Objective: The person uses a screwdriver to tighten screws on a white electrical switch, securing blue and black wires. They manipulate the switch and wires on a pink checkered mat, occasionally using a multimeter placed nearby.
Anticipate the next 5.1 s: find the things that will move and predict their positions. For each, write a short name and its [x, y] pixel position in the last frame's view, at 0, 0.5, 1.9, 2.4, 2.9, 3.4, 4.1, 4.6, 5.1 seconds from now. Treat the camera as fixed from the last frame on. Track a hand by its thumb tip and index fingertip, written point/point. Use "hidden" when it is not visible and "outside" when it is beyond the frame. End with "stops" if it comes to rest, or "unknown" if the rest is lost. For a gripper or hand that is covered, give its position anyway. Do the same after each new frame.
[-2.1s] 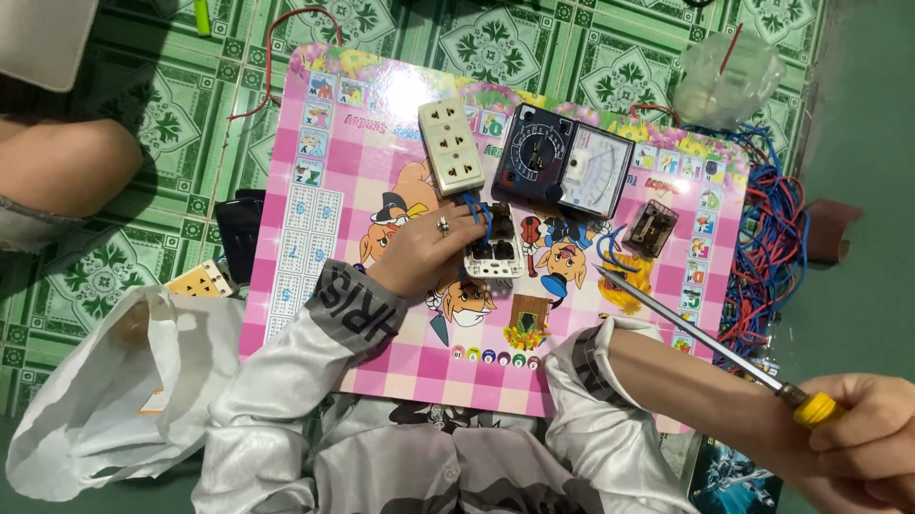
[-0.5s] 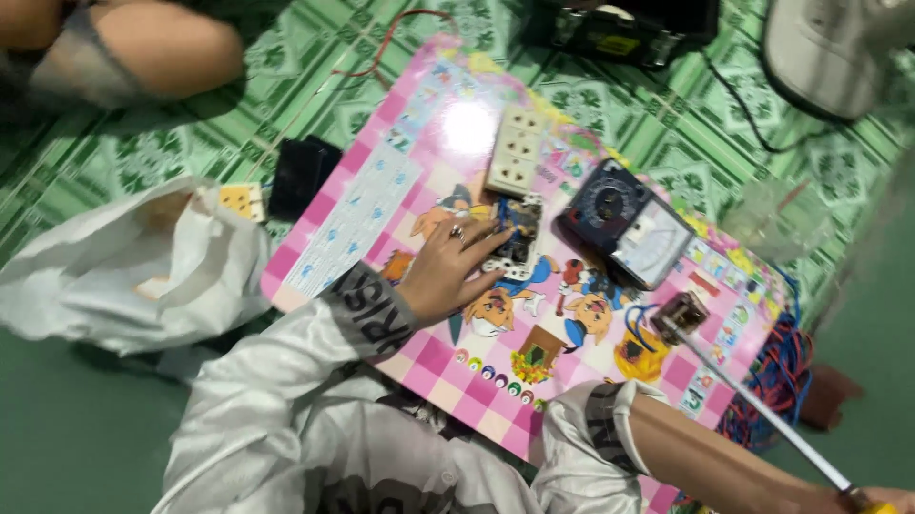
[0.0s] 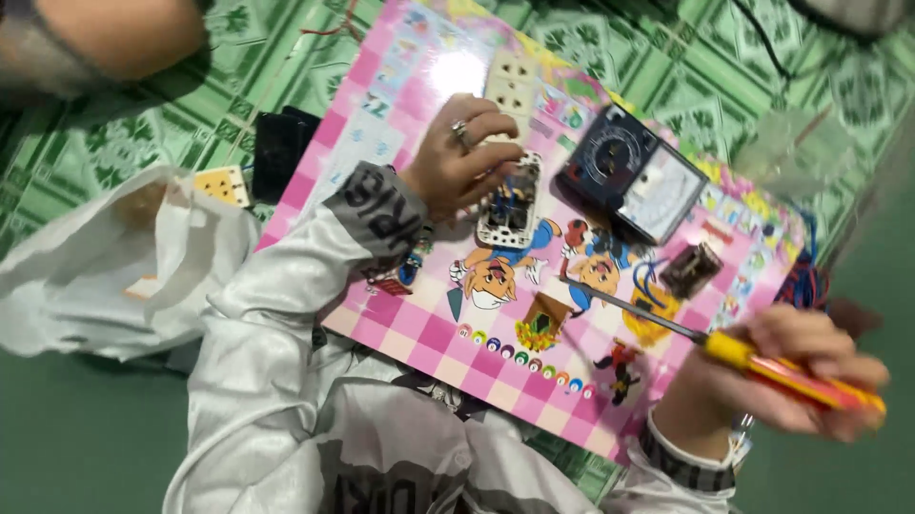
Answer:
screwdriver with yellow and red handle: [715, 344] [691, 324] [577, 278] [569, 280] stops
white electrical switch: [509, 203] [519, 198] [501, 205] [494, 208] [502, 219] [508, 223] [518, 218] [518, 222] [517, 213]
short blue wire: [645, 283] [645, 283] [645, 283] [638, 275] [630, 276] [621, 277] [547, 262] [538, 237] [543, 226]
left hand: [511, 161]/[515, 148] [509, 219]/[535, 163] [464, 244]/[497, 179] [457, 245]/[492, 193] [454, 235]/[495, 198] [487, 280]/[533, 205] [527, 262]/[540, 243] [534, 222]/[523, 218] [498, 286]/[515, 191]
right hand: [850, 433]/[821, 368] [801, 351]/[751, 332] [575, 341]/[579, 323] [630, 291]/[639, 290] [622, 295]/[626, 293] [633, 281]/[631, 274] [564, 277]/[557, 271] [556, 232]/[553, 232] [559, 226]/[554, 222]

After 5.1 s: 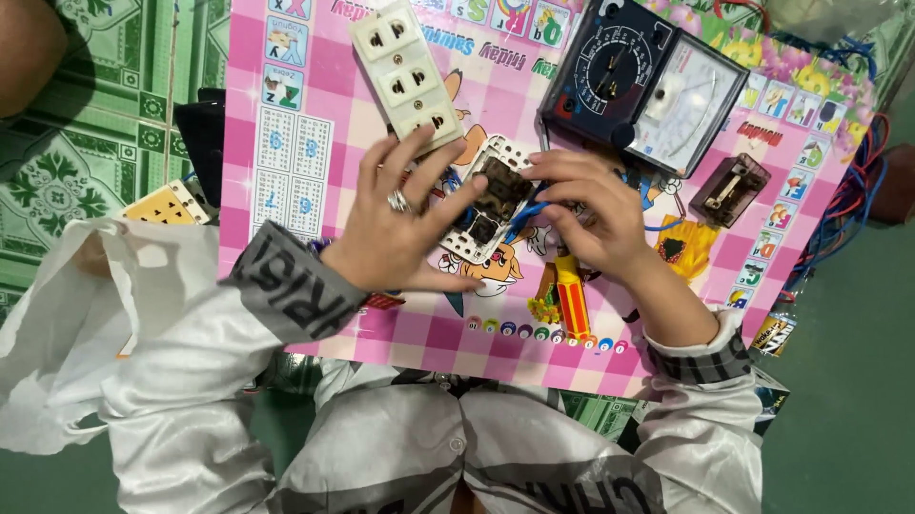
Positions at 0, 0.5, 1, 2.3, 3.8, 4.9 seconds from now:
white electrical switch: [490, 200] [495, 200] [501, 220] [502, 220] [506, 212] [505, 212]
short blue wire: [526, 213] [525, 228] [550, 283] [503, 235] [497, 228] hidden
left hand: [489, 289]/[481, 177] [462, 257]/[509, 167] [460, 241]/[446, 196] [465, 208]/[459, 208] [488, 238]/[481, 231] [481, 266]/[486, 223]
right hand: [545, 207]/[540, 199] [542, 224]/[535, 206] [560, 276]/[562, 263] [510, 233]/[513, 229] [513, 219]/[508, 216] [678, 227]/[682, 214]

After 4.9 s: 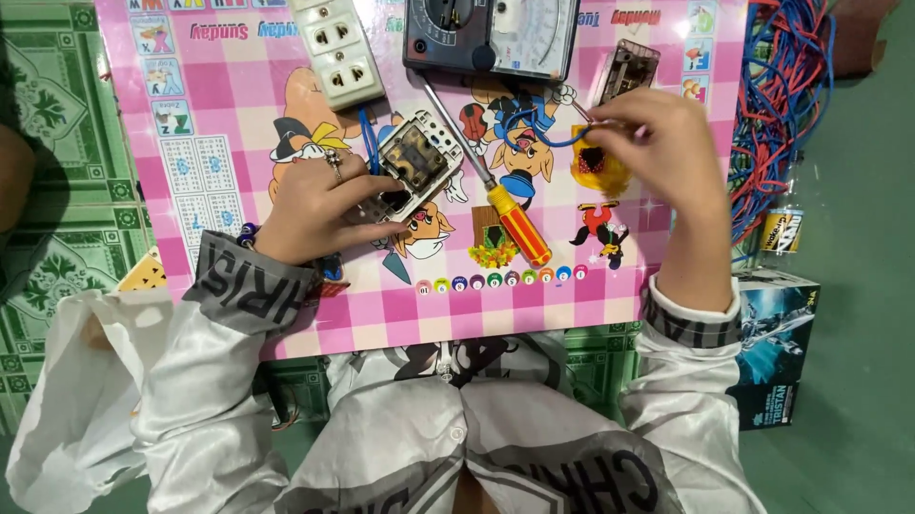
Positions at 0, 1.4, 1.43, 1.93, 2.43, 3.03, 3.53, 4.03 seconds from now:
white electrical switch: [410, 168] [387, 171] [387, 171] [396, 172] [402, 164] [406, 149] [406, 156] [388, 193]
short blue wire: hidden [398, 194] [398, 194] [405, 194] [409, 190] [425, 162] stops
left hand: [407, 227]/[396, 184] [358, 181]/[370, 176] [358, 180]/[370, 176] [393, 234]/[385, 188] [405, 230]/[394, 180] [426, 233]/[412, 152] [396, 221]/[407, 155] [403, 255]/[372, 168]
right hand: [590, 133]/[587, 119] [410, 190]/[408, 192] [411, 190]/[409, 192] [422, 187]/[420, 189] [429, 185]/[431, 188] [520, 9]/[508, 10] outside unknown

